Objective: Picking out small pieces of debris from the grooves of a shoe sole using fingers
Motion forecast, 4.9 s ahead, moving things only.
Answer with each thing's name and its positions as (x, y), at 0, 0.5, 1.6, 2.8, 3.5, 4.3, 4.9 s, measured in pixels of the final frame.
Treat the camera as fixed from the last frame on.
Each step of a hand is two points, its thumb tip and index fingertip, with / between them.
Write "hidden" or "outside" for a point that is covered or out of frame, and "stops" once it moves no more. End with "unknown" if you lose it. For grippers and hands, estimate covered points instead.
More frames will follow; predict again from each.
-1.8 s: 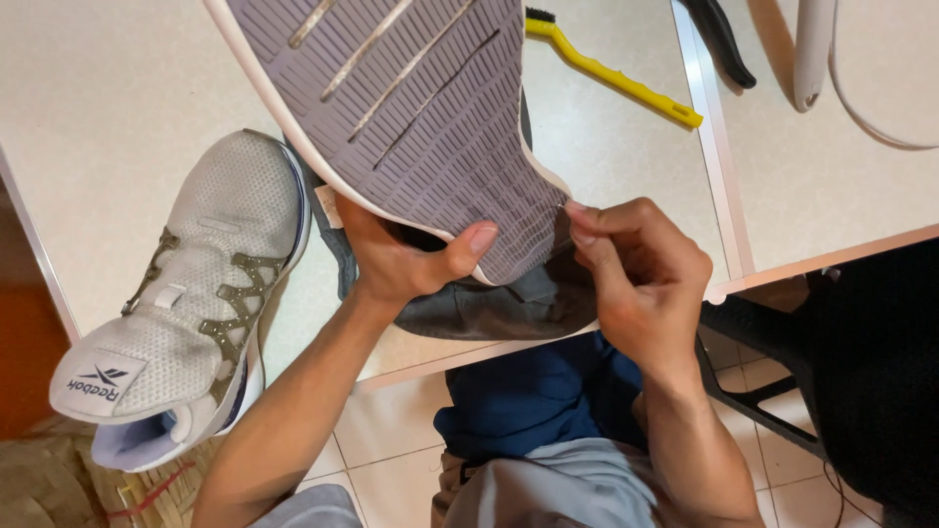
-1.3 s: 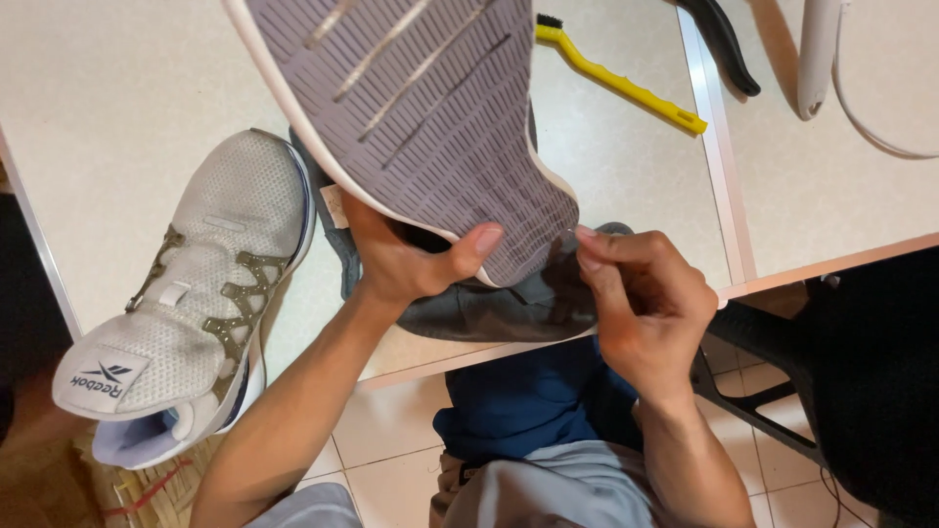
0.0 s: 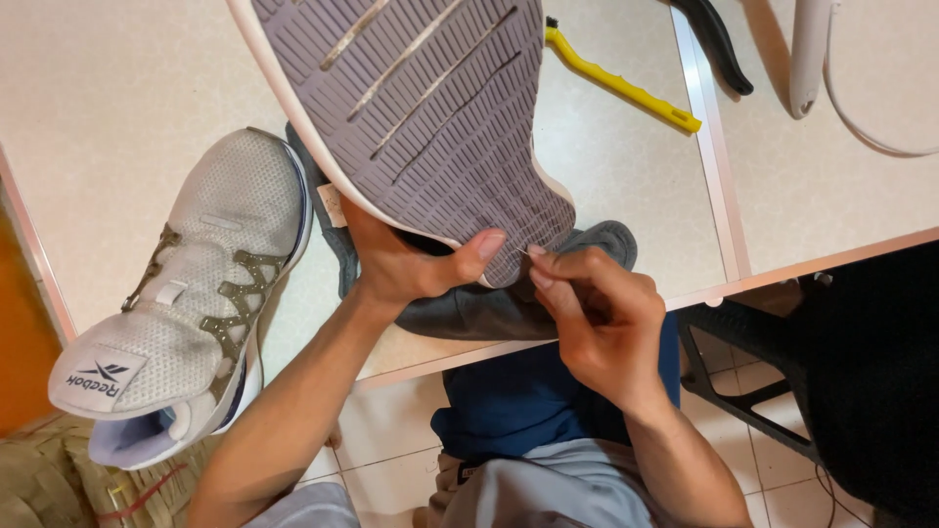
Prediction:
thin metal pick: (528, 255) (574, 224) (562, 223) (561, 212) (554, 201) (558, 211) (511, 252)
left hand: (496, 233)/(380, 121) (493, 230)/(385, 120) (490, 234)/(412, 136) (489, 234)/(388, 125) (496, 216)/(374, 98) (490, 227)/(416, 130) (495, 222)/(409, 124)
right hand: (544, 265)/(535, 263) (580, 229)/(572, 243) (576, 232)/(559, 237) (573, 221)/(554, 237) (577, 207)/(552, 215) (571, 228)/(564, 226) (522, 269)/(506, 281)

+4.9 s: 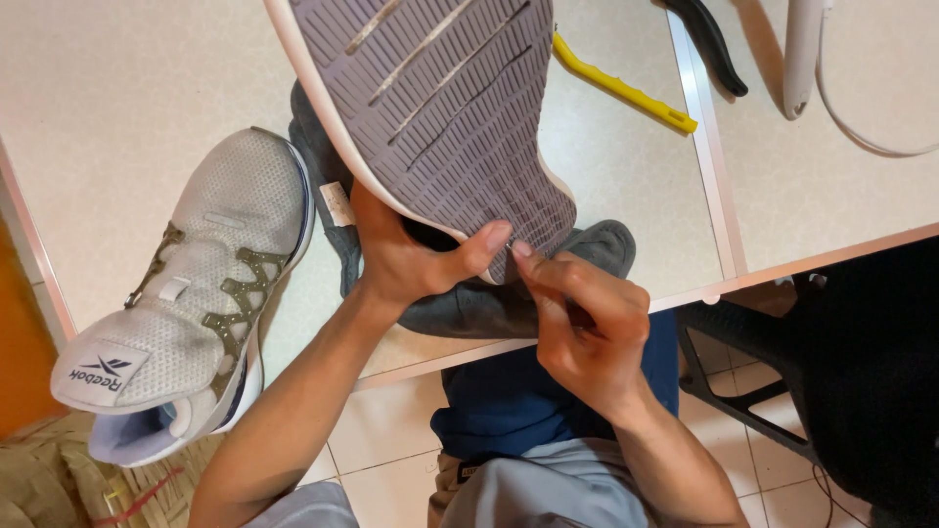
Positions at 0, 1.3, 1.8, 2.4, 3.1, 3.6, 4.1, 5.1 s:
sneaker with purple-gray sole: (446, 117) (407, 118) (422, 117) (429, 118) (419, 119) (414, 119) (436, 132) (444, 126)
thin metal pick: (514, 248) (556, 229) (556, 230) (567, 237) (553, 223) (547, 219) (562, 218) (560, 228)
left hand: (496, 219)/(412, 122) (480, 213)/(384, 111) (480, 214)/(389, 111) (475, 206)/(381, 100) (478, 221)/(387, 112) (480, 220)/(394, 110) (493, 227)/(382, 114) (497, 235)/(429, 132)
right hand: (525, 264)/(509, 276) (571, 252)/(559, 240) (583, 236)/(547, 244) (590, 243)/(556, 250) (560, 224)/(547, 240) (566, 221)/(543, 234) (575, 219)/(555, 232) (599, 225)/(555, 240)

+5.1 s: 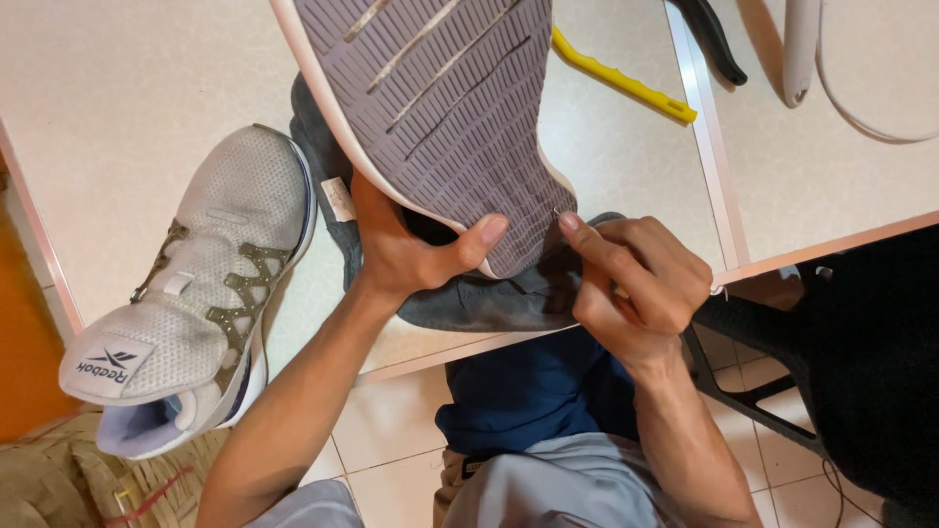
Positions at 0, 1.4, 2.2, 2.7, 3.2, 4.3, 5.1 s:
thin metal pick: (560, 217) (569, 207) (570, 214) (560, 226) (592, 207) (564, 232) (555, 238)
left hand: (498, 225)/(428, 124) (489, 215)/(404, 110) (496, 218)/(394, 103) (498, 217)/(397, 102) unknown
right hand: (599, 214)/(556, 229) (585, 211)/(567, 227) (579, 232)/(572, 224) (570, 240)/(561, 233) (597, 228)/(593, 211) (569, 230)/(563, 231) (566, 231)/(558, 234)

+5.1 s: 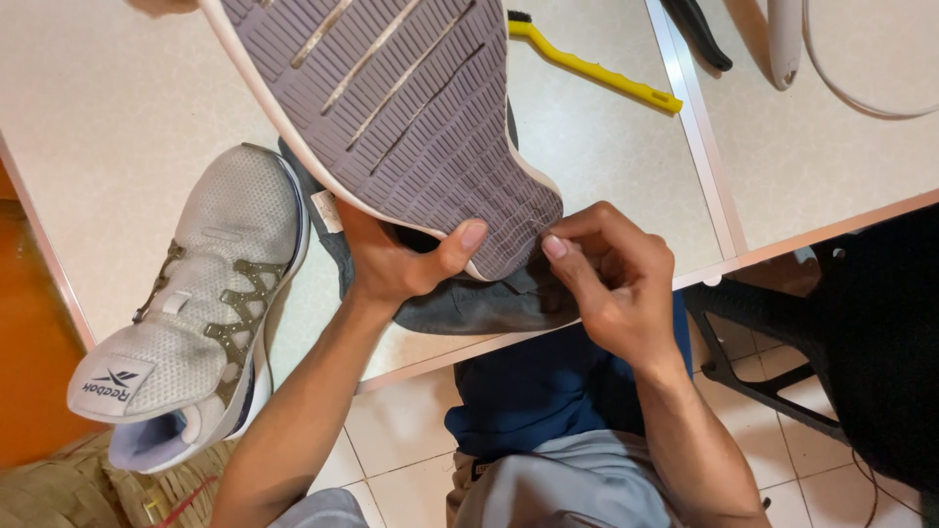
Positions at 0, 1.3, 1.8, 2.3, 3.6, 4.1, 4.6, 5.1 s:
sneaker with purple-gray sole: hidden hidden (418, 129) (418, 129) (366, 115) stops
thin metal pick: (541, 236) (582, 229) (539, 215) (560, 232) (643, 224) (564, 216) (566, 217) (542, 242)
right hand: (552, 228)/(544, 232) (556, 219)/(559, 200) (560, 216)/(547, 221) (554, 223)/(547, 228) (635, 245)/(646, 223) (581, 235)/(575, 250) (581, 236)/(572, 249) (561, 252)/(560, 269)

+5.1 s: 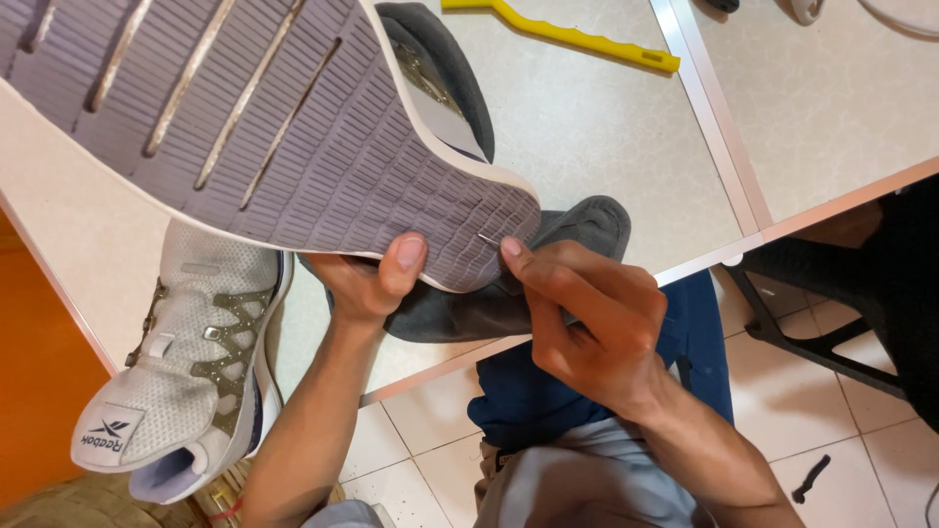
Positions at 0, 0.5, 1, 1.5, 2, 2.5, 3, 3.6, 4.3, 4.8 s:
sneaker with purple-gray sole: (298, 138) (313, 147) (318, 146) (313, 147) (318, 144) (324, 144) (328, 145) (340, 151) (343, 154) (355, 154)
thin metal pick: (494, 243) (500, 248) (492, 254) (511, 249) (493, 224) (494, 224) (494, 230) (477, 256) (472, 285) (495, 258)
left hand: (410, 235)/(330, 162) (421, 241)/(353, 173) (426, 241)/(351, 169) (421, 241)/(349, 168) (423, 240)/(359, 171) (427, 240)/(352, 167) (430, 243)/(357, 169) (436, 246)/(363, 180) (441, 251)/(370, 187) (446, 250)/(377, 186)
right hand: (517, 252)/(516, 272) (524, 252)/(516, 267) (512, 265)/(507, 279) (528, 269)/(523, 263) (516, 242)/(512, 259) (516, 248)/(508, 266) (521, 239)/(515, 262) (506, 266)/(495, 281) (493, 293)/(488, 308) (527, 275)/(499, 271)

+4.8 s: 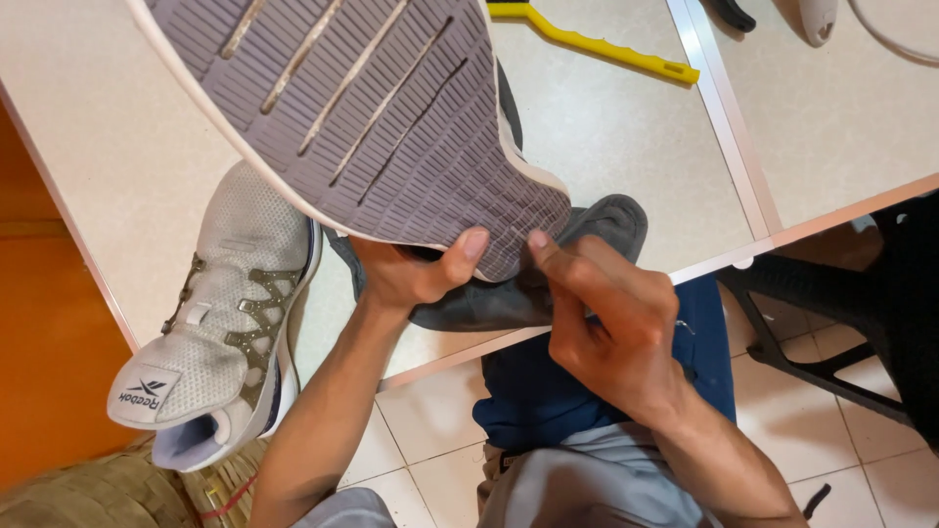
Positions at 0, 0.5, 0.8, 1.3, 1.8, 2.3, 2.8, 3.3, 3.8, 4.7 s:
sneaker with purple-gray sole: (393, 132) (375, 127) (374, 127) (372, 132) (369, 133) (367, 133) (373, 134) (382, 139) (370, 132) (369, 128)
thin metal pick: (525, 238) (568, 227) (537, 216) (529, 211) (537, 214) (514, 240) (496, 250) (503, 252) (501, 248) (556, 223)
left hand: (473, 231)/(412, 165) (463, 227)/(396, 152) (463, 228)/(407, 159) (467, 229)/(411, 166) (462, 235)/(411, 171) (463, 236)/(410, 176) (466, 232)/(419, 182) (471, 236)/(419, 177) (464, 232)/(413, 172) (466, 229)/(403, 158)
right hand: (555, 255)/(530, 249) (589, 247)/(580, 233) (566, 232)/(547, 226) (545, 228)/(547, 246) (546, 229)/(548, 229) (530, 255)/(531, 257) (522, 263)/(514, 271) (518, 270)/(517, 274) (522, 268)/(517, 274) (572, 245)/(567, 225)

